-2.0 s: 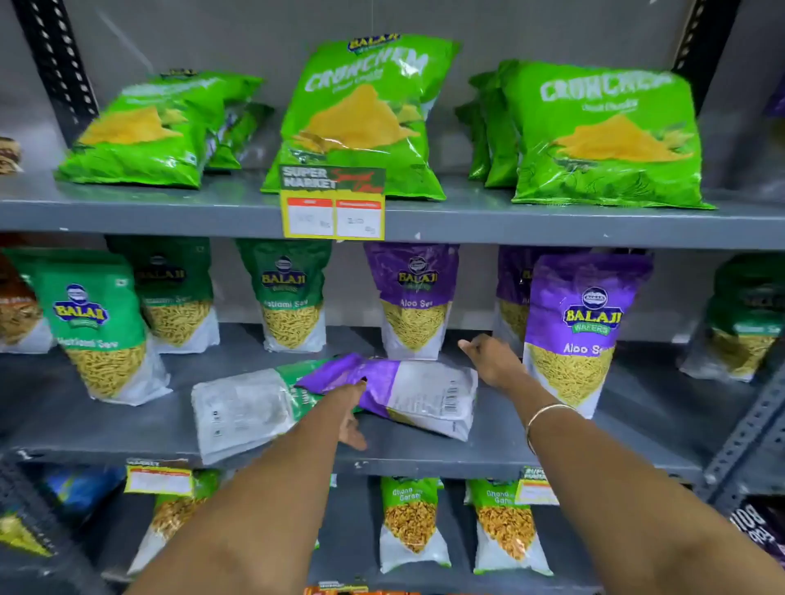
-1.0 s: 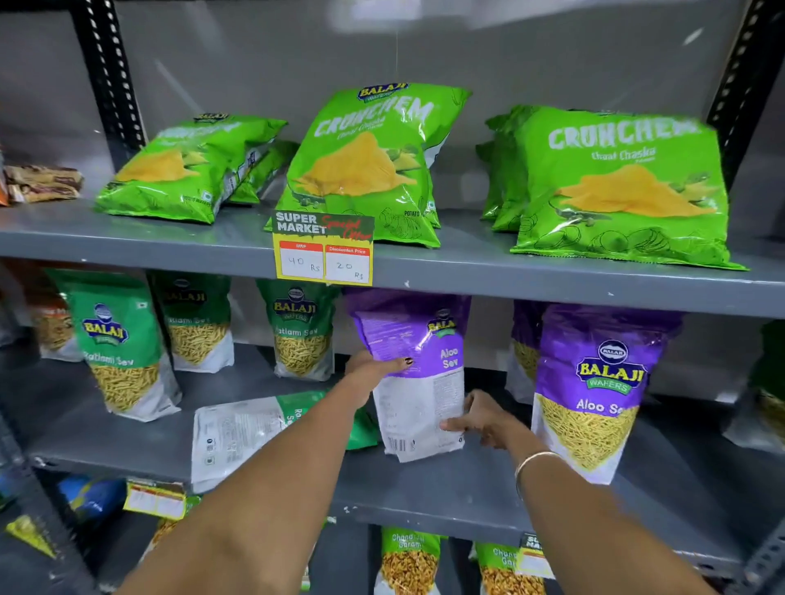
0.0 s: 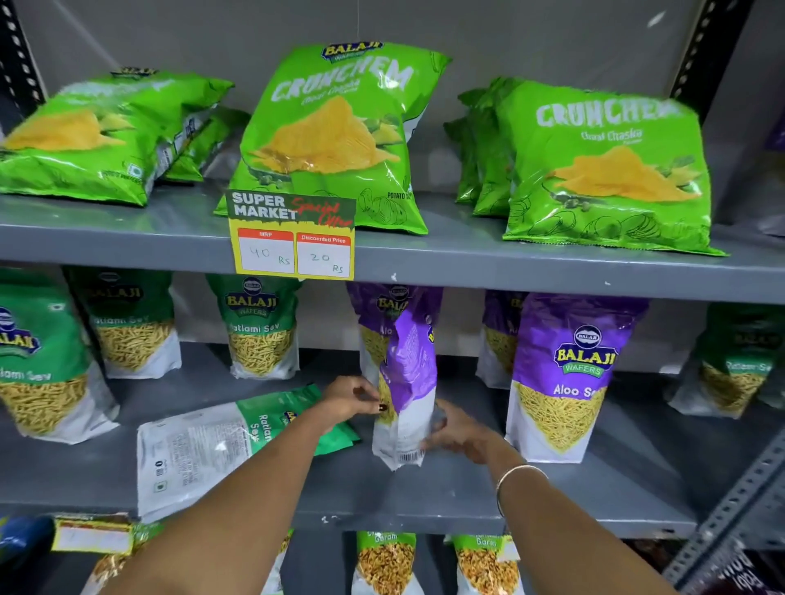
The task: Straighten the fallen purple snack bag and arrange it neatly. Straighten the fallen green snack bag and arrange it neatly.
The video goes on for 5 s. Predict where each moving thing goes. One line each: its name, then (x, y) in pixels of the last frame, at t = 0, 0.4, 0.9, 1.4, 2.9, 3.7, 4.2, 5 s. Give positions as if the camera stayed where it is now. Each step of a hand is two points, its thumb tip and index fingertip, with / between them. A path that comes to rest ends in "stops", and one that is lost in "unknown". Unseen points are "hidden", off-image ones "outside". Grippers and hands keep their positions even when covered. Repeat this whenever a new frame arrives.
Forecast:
green Ratlami Sev snack bag: (233, 447) (233, 447) (233, 447) (241, 439) (216, 354) (218, 367) (243, 355) (244, 352)
left hand: (380, 416)/(378, 400) (401, 411)/(378, 379) (388, 413)/(364, 381) (332, 407)/(309, 383) (203, 414)/(198, 385) (200, 399)/(209, 384) (216, 401)/(213, 389) (32, 430)/(14, 430)
right hand: (423, 450)/(417, 407) (406, 440)/(421, 406) (435, 416)/(428, 388) (439, 443)/(439, 448) (251, 379)/(276, 361) (204, 439)/(234, 396) (261, 404)/(290, 375) (136, 434)/(131, 448)

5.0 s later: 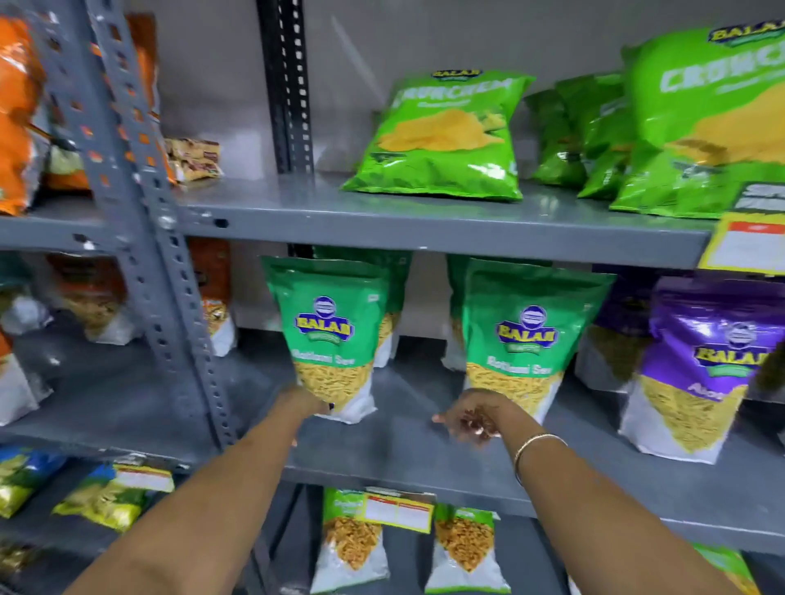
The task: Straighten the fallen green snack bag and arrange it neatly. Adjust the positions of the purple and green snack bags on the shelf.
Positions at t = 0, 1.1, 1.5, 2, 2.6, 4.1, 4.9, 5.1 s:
purple Aloo Sev snack bag: (709, 371) (709, 371) (709, 371) (709, 371) (709, 371) (712, 372) (745, 400) (759, 412)
green Ratlami Sev snack bag: (525, 343) (525, 343) (525, 343) (525, 343) (526, 365) (512, 393) stops
green Ratlami Sev snack bag: (329, 337) (328, 375) (331, 374) (314, 376) stops
left hand: (333, 410)/(306, 408) (314, 439)/(294, 412) (303, 465)/(284, 450) (470, 430)/(445, 420) (502, 432)/(471, 413) (645, 483)/(608, 490) (714, 470)/(677, 441) (726, 482)/(678, 450)
right hand: (435, 420)/(441, 434) (339, 435)/(359, 410) (347, 425)/(388, 406) (521, 414)/(576, 403) (533, 429)/(537, 404) (686, 444)/(742, 438) (749, 470)/(752, 445) (763, 484)/(762, 458)

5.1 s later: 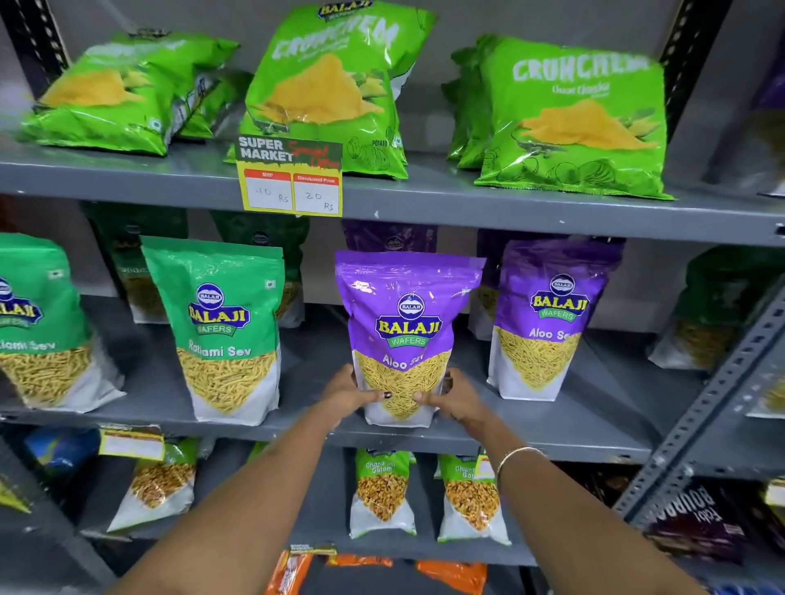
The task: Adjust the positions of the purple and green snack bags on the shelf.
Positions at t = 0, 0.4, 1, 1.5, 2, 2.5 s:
purple Aloo Sev snack bag: (548, 319) (548, 319) (548, 319) (543, 321) (569, 344) (574, 355)
left hand: (385, 397)/(368, 376) (388, 400)/(365, 380) (432, 436)/(417, 444) (526, 377)/(502, 353) (535, 402)/(522, 384) (541, 415)/(520, 396)
right hand: (415, 397)/(428, 378) (414, 398)/(429, 381) (507, 405)/(524, 411) (546, 373)/(546, 354) (573, 400)/(577, 378) (584, 412)/(583, 388)

